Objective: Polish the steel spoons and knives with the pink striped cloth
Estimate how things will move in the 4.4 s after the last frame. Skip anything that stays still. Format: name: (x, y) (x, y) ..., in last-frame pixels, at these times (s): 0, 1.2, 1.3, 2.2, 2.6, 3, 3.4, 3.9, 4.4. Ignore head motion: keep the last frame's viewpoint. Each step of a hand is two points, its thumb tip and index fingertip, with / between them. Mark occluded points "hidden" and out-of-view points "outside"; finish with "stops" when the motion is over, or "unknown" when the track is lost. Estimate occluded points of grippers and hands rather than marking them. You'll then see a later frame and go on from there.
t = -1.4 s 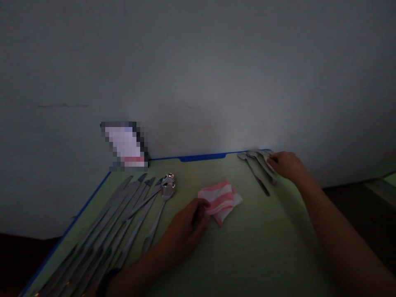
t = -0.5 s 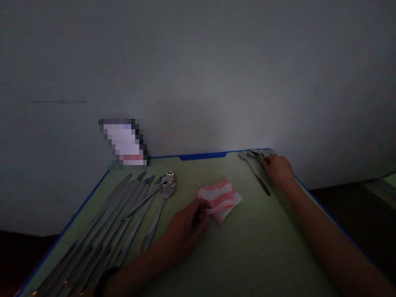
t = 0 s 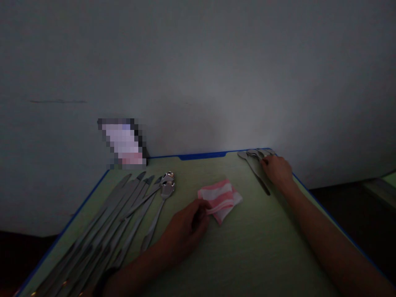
long steel spoon: (262, 164) (255, 164) (254, 164) (262, 155) (262, 162) (263, 164) (262, 164) (263, 165) (262, 161)
right hand: (262, 161)/(263, 163) (255, 161)/(257, 166) (254, 162)/(256, 167) (262, 157)/(263, 161) (263, 162)/(264, 164) (266, 167)/(267, 166) (267, 168)/(269, 167) (266, 168)/(268, 166) (259, 163)/(264, 162)

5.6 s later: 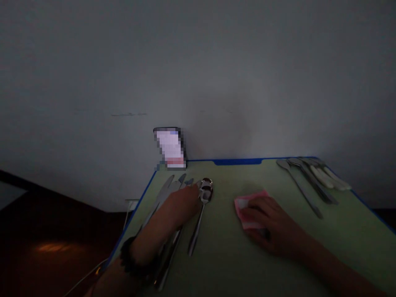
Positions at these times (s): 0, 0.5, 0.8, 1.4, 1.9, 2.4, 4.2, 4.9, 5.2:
pink and white striped cloth: (249, 210) (251, 210) (268, 202) (268, 187) (250, 203) (238, 200) (262, 198) (252, 204) (257, 196)
long steel spoon: (198, 186) (201, 191) (238, 203) (239, 204) (231, 203) (231, 204) (250, 213) (253, 221) (258, 221)
left hand: (196, 203)/(198, 199) (203, 194)/(200, 196) (236, 207)/(235, 214) (234, 203)/(235, 211) (230, 204)/(230, 213) (232, 204)/(234, 211) (246, 218)/(251, 224) (251, 228)/(254, 233) (253, 230)/(254, 240)
right hand: (253, 232)/(242, 213) (259, 211)/(248, 200) (276, 183)/(267, 180) (276, 177)/(269, 177) (260, 194)/(260, 195) (252, 211)/(243, 197) (263, 190)/(255, 184) (260, 196)/(255, 203) (270, 184)/(258, 189)

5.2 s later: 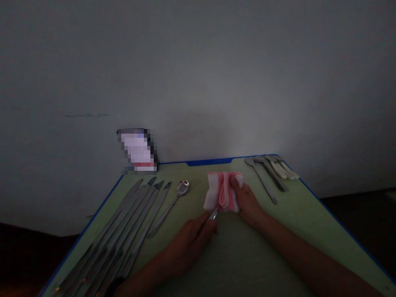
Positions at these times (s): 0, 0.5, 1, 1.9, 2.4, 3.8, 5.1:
long steel spoon: (215, 212) (215, 215) (209, 209) (211, 211) (206, 207) (216, 211) (210, 198)
left hand: (214, 222)/(217, 232) (214, 230)/(218, 236) (201, 212)/(202, 238) (207, 217)/(207, 239) (206, 212)/(205, 233) (216, 227)/(211, 243) (205, 213)/(204, 234)
right hand: (232, 179)/(224, 186) (226, 183)/(221, 186) (230, 197)/(226, 191) (224, 188)/(223, 189) (228, 184)/(223, 181) (226, 186)/(223, 183) (237, 184)/(230, 177)

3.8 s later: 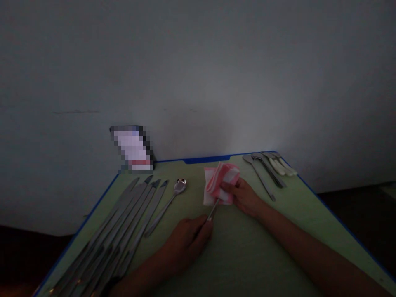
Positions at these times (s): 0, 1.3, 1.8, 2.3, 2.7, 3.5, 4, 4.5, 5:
pink and white striped cloth: (221, 183) (224, 186) (223, 182) (228, 187) (218, 190) (220, 199) (219, 198) (222, 188) (224, 184)
long steel spoon: (213, 209) (208, 196) (215, 206) (213, 203) (213, 214) (203, 205) (206, 209) (215, 213) (215, 205)
left hand: (214, 226)/(209, 241) (202, 212)/(202, 232) (212, 223)/(208, 241) (209, 217)/(207, 238) (215, 227)/(211, 242) (195, 203)/(200, 224) (199, 210)/(203, 233) (214, 225)/(213, 245) (211, 219)/(207, 240)
right hand: (224, 184)/(221, 181) (235, 181)/(228, 174) (234, 174)/(226, 172) (228, 188)/(225, 182) (223, 185)/(219, 183) (224, 201)/(219, 193) (220, 198)/(216, 191) (224, 182)/(220, 182) (235, 169)/(226, 175)

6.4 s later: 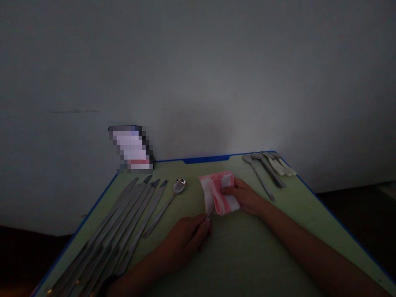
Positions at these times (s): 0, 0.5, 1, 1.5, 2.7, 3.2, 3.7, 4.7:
pink and white striped cloth: (220, 192) (220, 193) (219, 192) (219, 193) (220, 192) (224, 179) (219, 188) (216, 184)
long steel spoon: (210, 212) (210, 212) (210, 212) (209, 213) (209, 212) (202, 192) (211, 210) (206, 206)
left hand: (211, 223)/(207, 242) (212, 224)/(208, 241) (212, 225)/(207, 243) (212, 224)/(208, 242) (210, 221)/(206, 239) (200, 207)/(198, 227) (210, 220)/(207, 236) (206, 215)/(204, 233)
right hand: (222, 193)/(218, 184) (221, 192)/(218, 185) (222, 192)/(219, 184) (221, 190)/(218, 184) (222, 187)/(220, 184) (237, 167)/(222, 170) (221, 190)/(218, 187) (228, 175)/(221, 175)

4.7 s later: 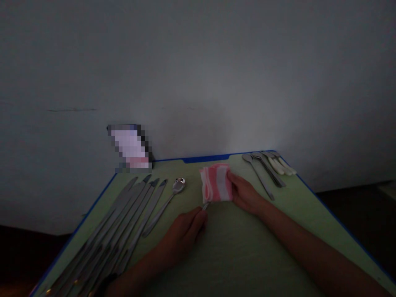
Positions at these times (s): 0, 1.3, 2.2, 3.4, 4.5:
pink and white striped cloth: (216, 183) (219, 187) (219, 177) (211, 189) (224, 178)
long steel spoon: (205, 205) (205, 208) (202, 194) (206, 211) (217, 206)
left hand: (206, 214)/(203, 232) (205, 213)/(203, 232) (203, 210)/(201, 228) (211, 219)/(207, 239) (214, 231)/(208, 246)
right hand: (228, 174)/(220, 174) (223, 186)/(220, 181) (228, 175)/(222, 173) (218, 185)/(213, 190) (230, 175)/(226, 177)

